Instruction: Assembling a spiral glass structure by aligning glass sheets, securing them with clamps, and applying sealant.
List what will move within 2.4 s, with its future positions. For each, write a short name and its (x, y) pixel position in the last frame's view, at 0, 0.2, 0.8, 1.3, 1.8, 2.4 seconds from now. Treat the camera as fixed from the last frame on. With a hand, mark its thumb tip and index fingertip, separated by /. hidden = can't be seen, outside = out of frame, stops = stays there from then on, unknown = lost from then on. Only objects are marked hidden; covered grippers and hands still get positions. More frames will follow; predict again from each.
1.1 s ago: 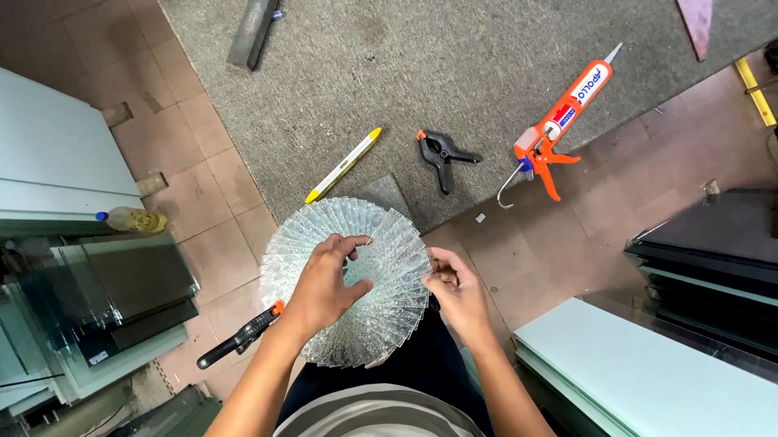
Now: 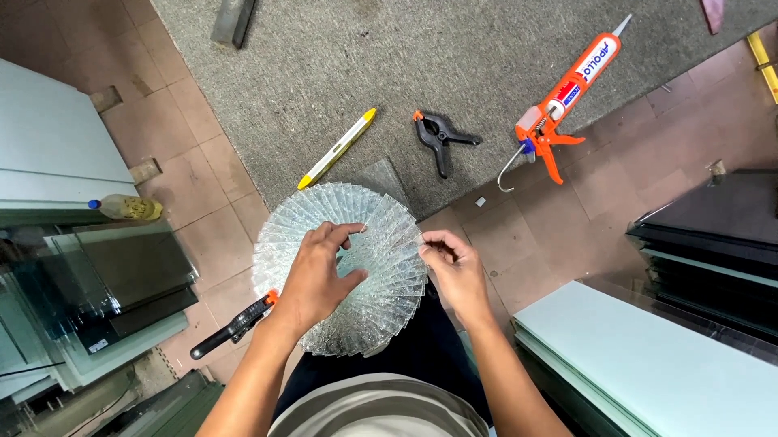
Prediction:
left hand: (360, 277)/(360, 233) (360, 277)/(361, 233) (360, 277)/(361, 233) (359, 259)/(360, 234) (354, 240)/(361, 233) (339, 158)/(325, 129)
right hand: (423, 254)/(424, 242) (422, 254)/(423, 242) (420, 255)/(419, 244) (422, 251)/(421, 239) (427, 241)/(420, 234) (418, 249)/(413, 254)

